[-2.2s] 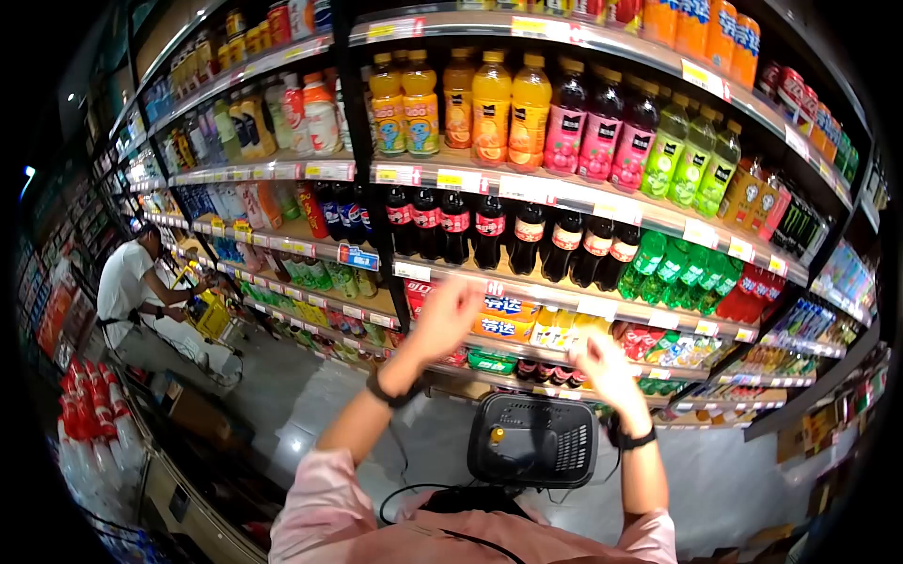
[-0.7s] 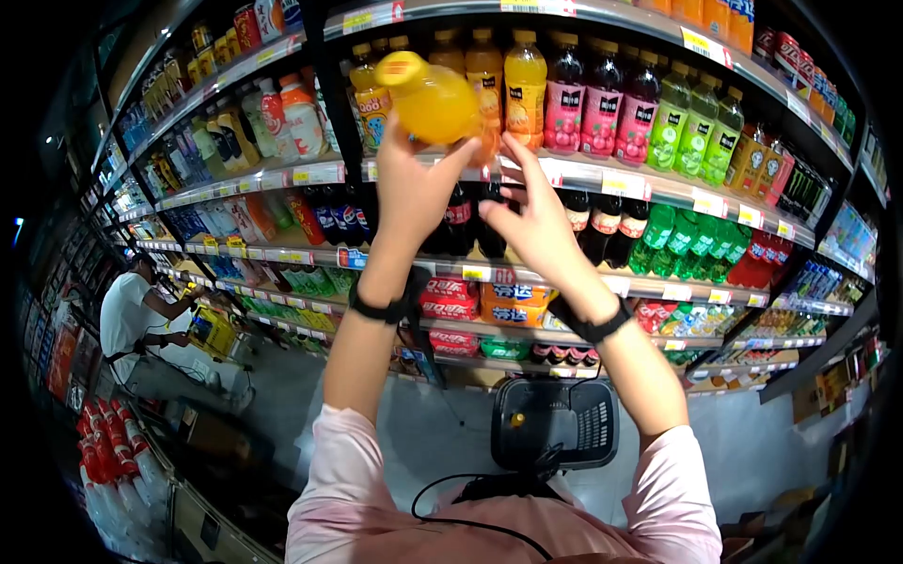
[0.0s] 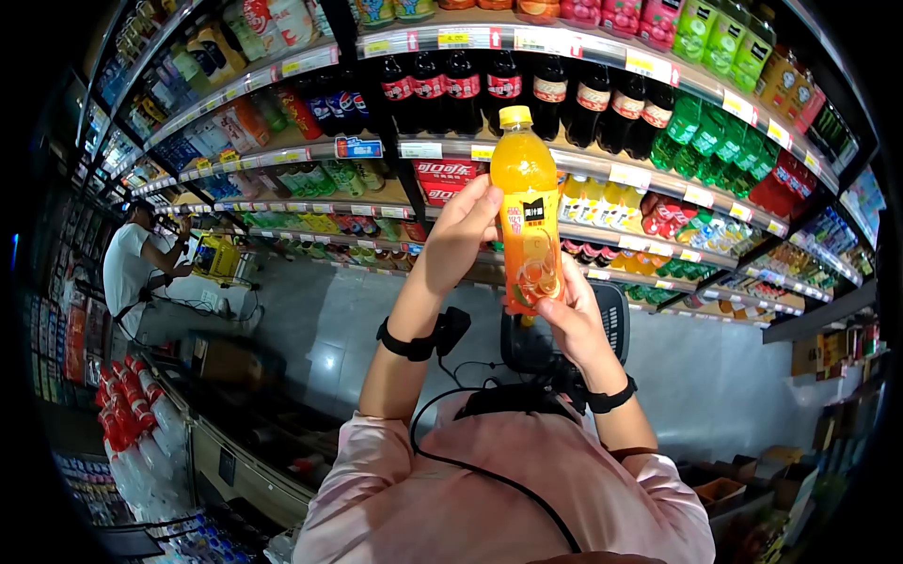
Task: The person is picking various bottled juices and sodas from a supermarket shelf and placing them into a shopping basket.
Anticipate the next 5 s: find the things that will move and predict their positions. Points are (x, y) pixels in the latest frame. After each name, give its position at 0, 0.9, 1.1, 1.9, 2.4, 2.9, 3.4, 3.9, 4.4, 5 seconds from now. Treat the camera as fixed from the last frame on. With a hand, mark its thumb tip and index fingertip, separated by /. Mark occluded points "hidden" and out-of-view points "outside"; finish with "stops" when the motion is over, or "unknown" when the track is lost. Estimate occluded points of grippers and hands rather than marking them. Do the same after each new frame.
orange juice bottle with yellow cap: (528, 211) (555, 234) (540, 240) (555, 359) (572, 368) (541, 323) (527, 323) (524, 327) (524, 336) (524, 336)
left hand: (498, 181)/(523, 177) (515, 190)/(552, 187) (486, 195)/(535, 178) (511, 374)/(560, 305) (555, 360)/(560, 352) (546, 322)/(542, 309) (527, 323)/(526, 321) (524, 331)/(523, 329) (531, 327)/(528, 329) (437, 348)/(424, 350)
right hand: (540, 296)/(533, 244) (579, 337)/(557, 267) (570, 340)/(570, 264) (610, 429)/(603, 361) (603, 384)/(594, 365) (541, 330)/(544, 318) (527, 330)/(531, 321) (525, 337)/(524, 332) (543, 330)/(544, 325) (633, 337)/(633, 334)

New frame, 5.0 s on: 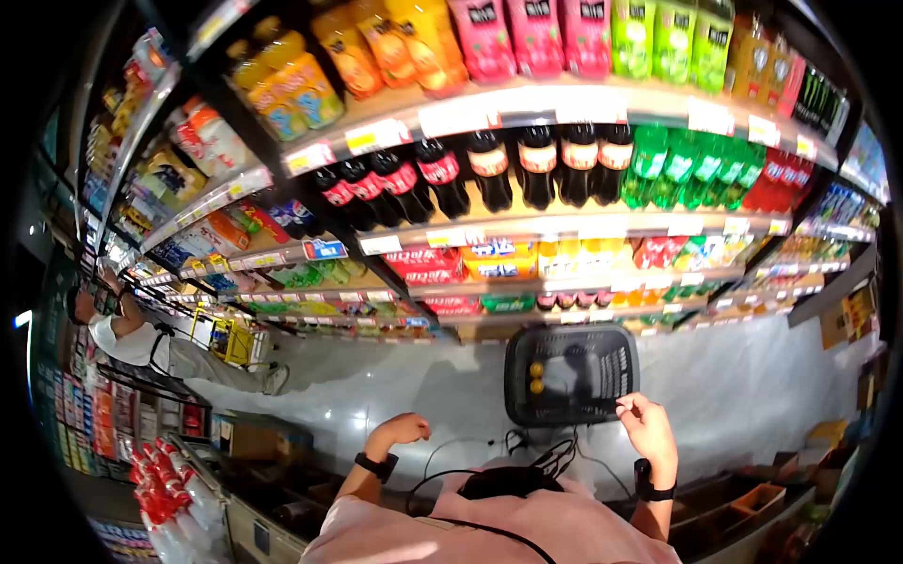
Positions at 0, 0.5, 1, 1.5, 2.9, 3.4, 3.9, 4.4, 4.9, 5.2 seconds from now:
orange juice bottle with yellow cap: (430, 42) (430, 42) (412, 16) (298, 115) (465, 385) (466, 391) (461, 387) (423, 403) (434, 409) (449, 431)
left hand: (433, 426)/(422, 428) (384, 78)/(371, 76) (416, 6)/(375, 1) (285, 140)/(234, 93) (348, 312)/(435, 300) (363, 327)/(443, 314) (358, 304)/(453, 295) (336, 331)/(421, 317) (373, 354)/(430, 335) (426, 382)/(472, 383)
right hand: (621, 404)/(623, 398) (470, 217)/(484, 148) (420, 119)/(443, 63) (415, 278)/(466, 129) (498, 502)/(483, 398) (501, 503)/(487, 396) (486, 504)/(485, 399) unknown

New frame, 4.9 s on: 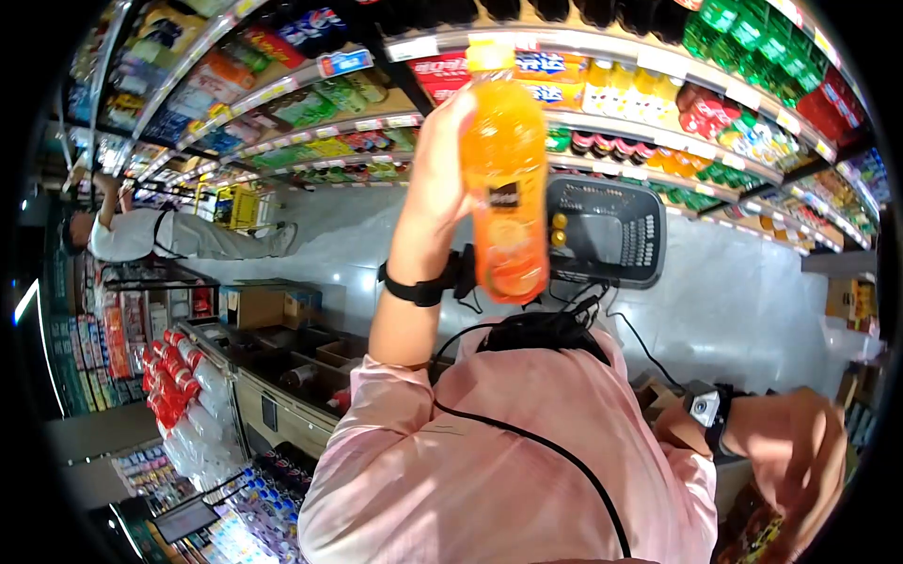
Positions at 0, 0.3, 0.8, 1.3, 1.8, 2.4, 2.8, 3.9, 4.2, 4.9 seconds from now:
orange juice bottle with yellow cap: (506, 180) (494, 244) (566, 261) (563, 243) (562, 252) stops
left hand: (445, 83)/(513, 83) (484, 166)/(535, 179) (580, 253)/(576, 233) (572, 238)/(575, 227) (565, 251)/(569, 244) (571, 258)/(569, 255) (570, 254)/(567, 249) (561, 238)/(552, 242) (502, 221)/(488, 225) unknown

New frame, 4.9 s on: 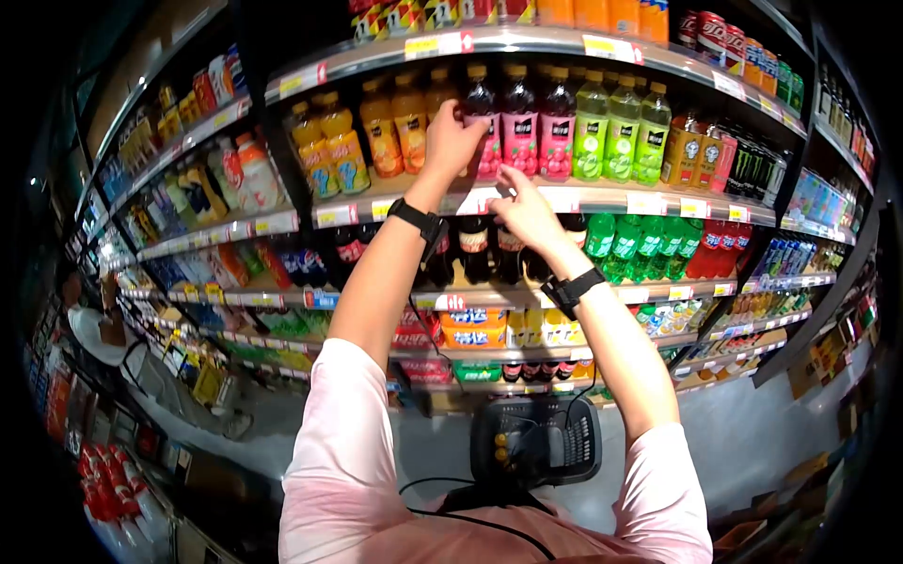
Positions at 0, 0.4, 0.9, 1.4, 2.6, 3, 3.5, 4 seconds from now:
grape juice bottle with pink label: (483, 124) (472, 125) (451, 221) (508, 336) (511, 393) (528, 470) (526, 440) (517, 447)
left hand: (487, 118)/(460, 101) (485, 127)/(456, 107) (467, 265)/(419, 190) (472, 318)/(490, 304) (503, 375)/(511, 348) (517, 460)/(523, 438) (527, 439)/(524, 430) (521, 444)/(520, 439)
right hand: (492, 194)/(502, 158) (476, 200)/(486, 164) (485, 359)/(523, 273) (497, 433)/(499, 382) (512, 458)/(512, 409) (546, 490)/(537, 468) (539, 441)/(536, 427) (516, 448)/(517, 448)

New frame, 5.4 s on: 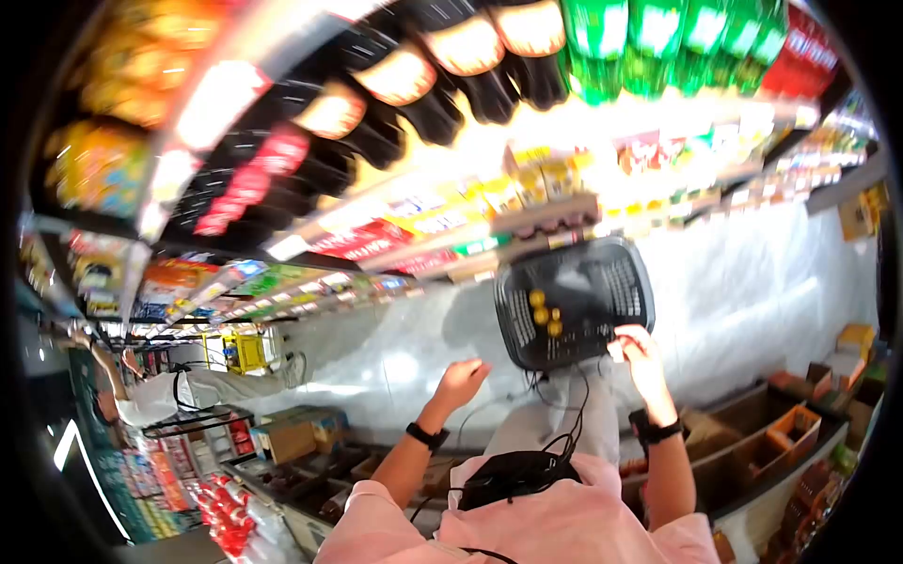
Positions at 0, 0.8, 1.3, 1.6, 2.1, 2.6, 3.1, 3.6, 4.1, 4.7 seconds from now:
grape juice bottle with pink label: hidden hidden hidden hidden outside outside outside (361, 554) (498, 500) (560, 338)

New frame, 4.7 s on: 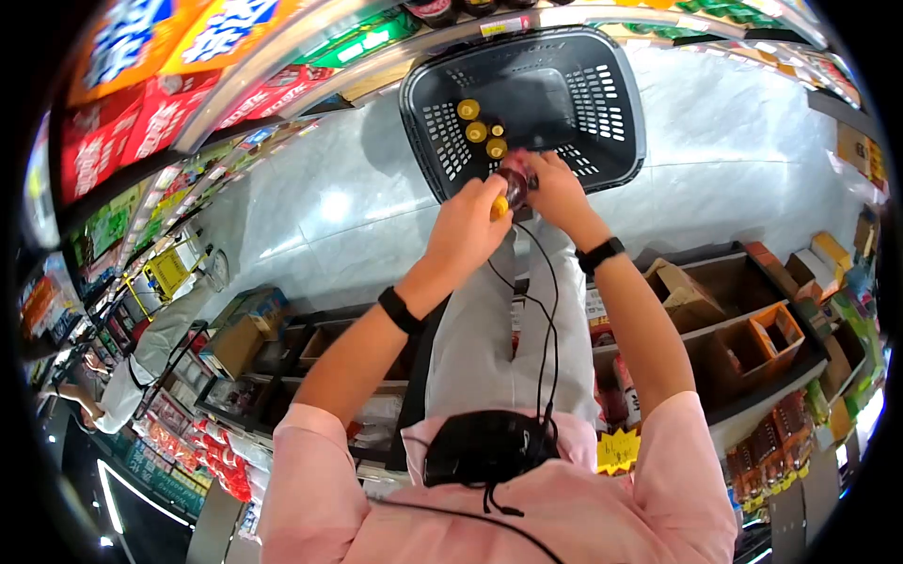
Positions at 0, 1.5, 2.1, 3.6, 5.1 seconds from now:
grape juice bottle with pink label: (512, 183) (497, 137) (497, 137) (497, 137) hidden
left hand: (513, 215)/(501, 197) (493, 118)/(487, 118) (307, 311)/(309, 299) unknown
right hand: (528, 195)/(518, 162) (528, 149)/(529, 138) (643, 234)/(642, 215) unknown

